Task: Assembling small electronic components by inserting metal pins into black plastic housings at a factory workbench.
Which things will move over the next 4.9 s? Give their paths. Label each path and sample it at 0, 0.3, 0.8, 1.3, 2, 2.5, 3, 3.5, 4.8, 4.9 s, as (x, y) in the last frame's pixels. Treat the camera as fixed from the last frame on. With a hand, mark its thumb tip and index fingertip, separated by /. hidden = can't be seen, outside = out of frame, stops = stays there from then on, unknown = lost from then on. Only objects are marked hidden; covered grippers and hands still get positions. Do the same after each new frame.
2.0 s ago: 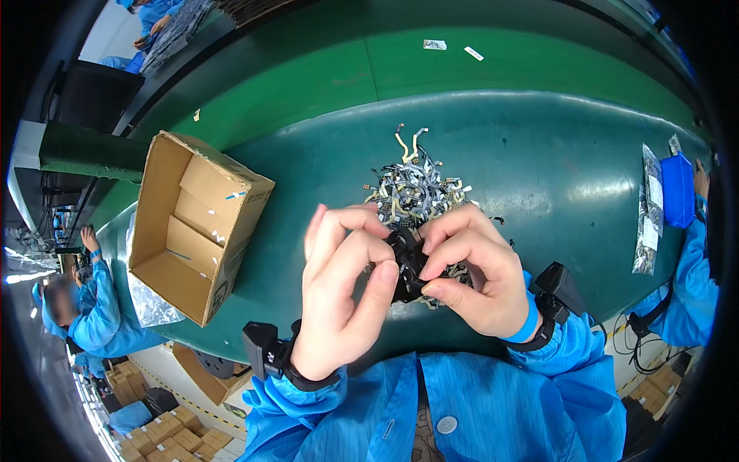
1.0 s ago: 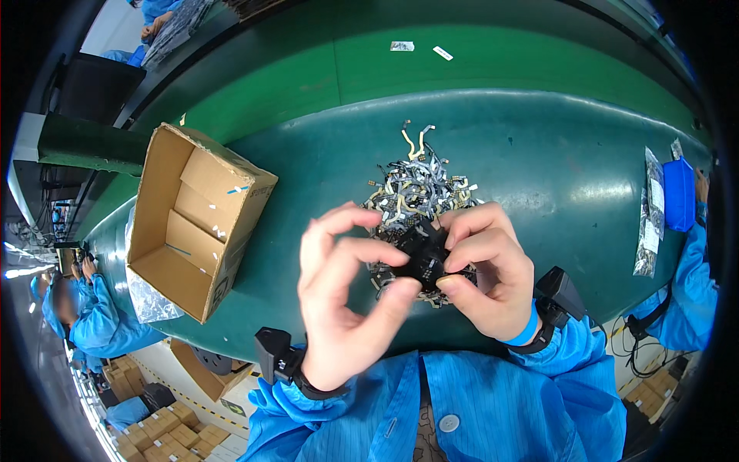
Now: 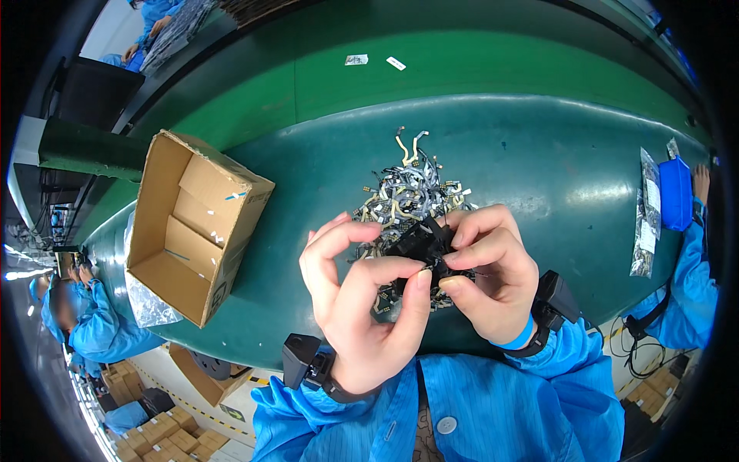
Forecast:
black plastic housing: (423, 251) (429, 248) (422, 256) (419, 263) (427, 260) (435, 274) (431, 272) (433, 260) (427, 255) (427, 255)
right hand: (435, 286)/(451, 264) (437, 284)/(452, 267) (440, 293)/(461, 269) (437, 296)/(433, 255) (438, 289)/(443, 269) (458, 269)/(460, 261) (443, 289)/(450, 242) (448, 284)/(456, 240) (439, 293)/(446, 272) (439, 292)/(446, 274)

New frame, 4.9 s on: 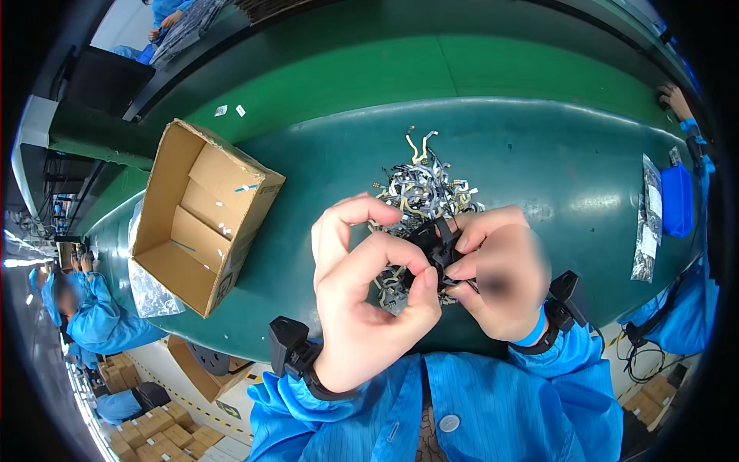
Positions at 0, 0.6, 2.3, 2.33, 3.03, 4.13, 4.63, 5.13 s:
black plastic housing: (434, 249) (436, 251) (438, 250) (438, 250) (420, 267) (423, 258) (435, 273) (430, 271)
left hand: (419, 277)/(414, 270) (427, 280)/(421, 269) (416, 273)/(412, 265) (415, 274)/(413, 266) (412, 296)/(395, 272) (396, 270)/(399, 256) (412, 291)/(411, 279) (409, 285)/(411, 273)
right hand: (445, 287)/(452, 267) (447, 286)/(454, 261) (445, 288)/(456, 273) (445, 288)/(457, 273) (433, 298)/(434, 289) (453, 269)/(459, 260) (458, 276)/(460, 278) (462, 271)/(456, 266)

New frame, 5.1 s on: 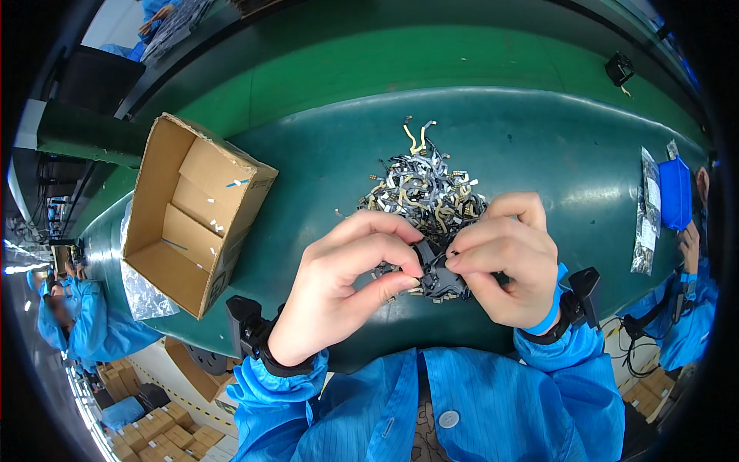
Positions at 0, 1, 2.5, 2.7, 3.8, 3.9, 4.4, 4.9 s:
black plastic housing: (434, 266) (444, 251) (385, 55) (196, 109) stops
thin flex ribbon cable: hidden hidden hidden hidden hidden hidden (473, 215) (436, 257)
left hand: (411, 280)/(413, 269) (393, 266)/(391, 252) (376, 229)/(370, 219) (379, 226)/(370, 211) (378, 230)/(375, 216) (379, 231)/(377, 216) (405, 247)/(403, 224) (425, 269)/(423, 250)
right hand: (465, 265)/(460, 260) (430, 284)/(423, 223) (392, 62)/(412, 59) (426, 77)/(445, 75) (472, 203)/(484, 193) (468, 217)/(473, 212) (478, 206)/(482, 202) (451, 246)/(451, 235)

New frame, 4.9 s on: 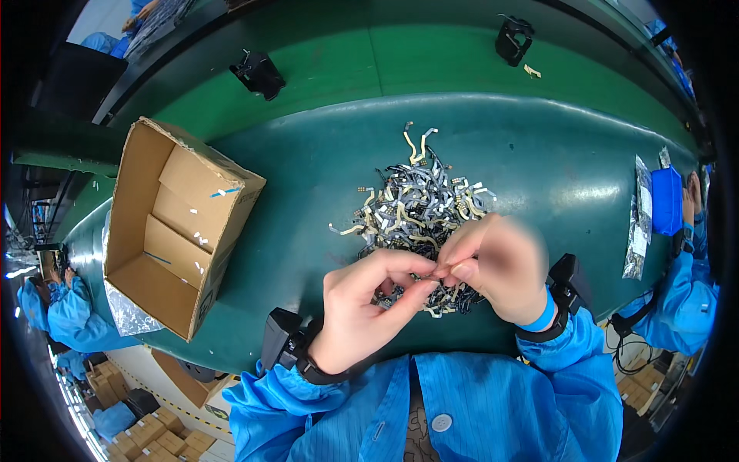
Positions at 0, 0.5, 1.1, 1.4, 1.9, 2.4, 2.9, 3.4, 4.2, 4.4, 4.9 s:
thin flex ribbon cable: (439, 275) (421, 270) (444, 250) (443, 249) (455, 255) (462, 253) (497, 224) (488, 221) (471, 256) (472, 256) (467, 252)
left hand: (426, 285)/(425, 267) (406, 273)/(408, 267) (417, 276)/(420, 270) (417, 276)/(418, 273) (423, 277)/(426, 263) (398, 270)/(396, 264) (153, 233)/(148, 221) (177, 236)/(164, 234) (439, 293)/(450, 267) (448, 294)/(454, 266) (448, 295)/(449, 271)
right hand: (456, 264)/(455, 253) (468, 225)/(489, 205) (435, 287)/(443, 279) (436, 282)/(447, 276) (442, 279)/(448, 268) (447, 275)/(451, 267) (472, 246)/(478, 244) (473, 249)/(483, 241) (488, 265)/(479, 266) (488, 262)/(464, 264) (485, 260)/(460, 267)

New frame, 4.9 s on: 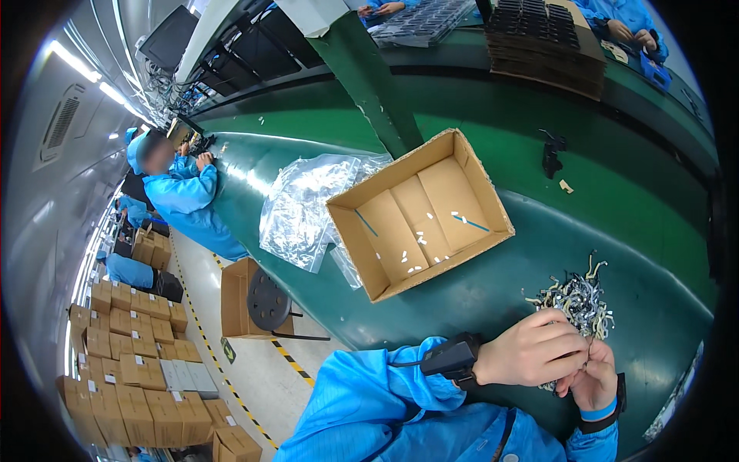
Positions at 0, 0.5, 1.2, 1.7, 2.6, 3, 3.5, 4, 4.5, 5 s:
thin flex ribbon cable: (589, 346) hidden hidden (519, 229) (522, 262) (526, 262) (531, 264) (536, 270) (536, 276) (539, 278)
left hand: (567, 367)/(580, 349) (569, 346)/(574, 337) unknown
right hand: (593, 358)/(574, 358) (611, 346)/(599, 352) (648, 315)/(638, 320) (636, 283)/(635, 286) (628, 280)/(629, 282) (626, 281)/(628, 282) unknown

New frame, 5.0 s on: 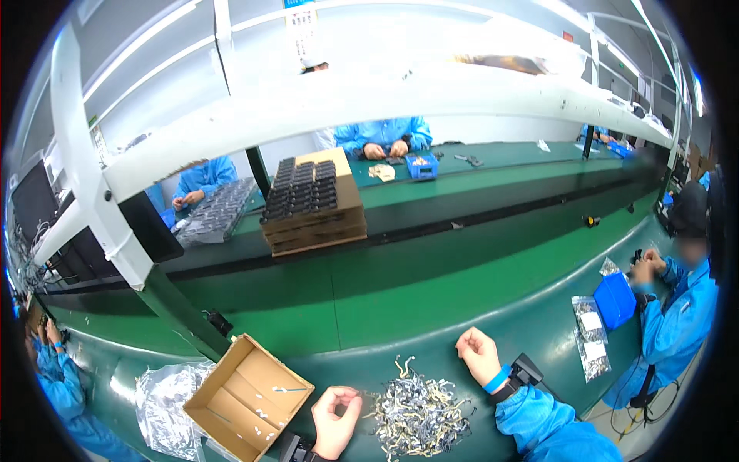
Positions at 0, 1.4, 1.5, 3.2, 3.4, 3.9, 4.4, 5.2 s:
right hand: (458, 345)/(460, 346) (466, 331)/(469, 337) (467, 331)/(470, 337) (472, 332)/(473, 337) (468, 334)/(471, 339) (471, 333)/(473, 338) (465, 336)/(468, 341) (448, 340)/(449, 341)

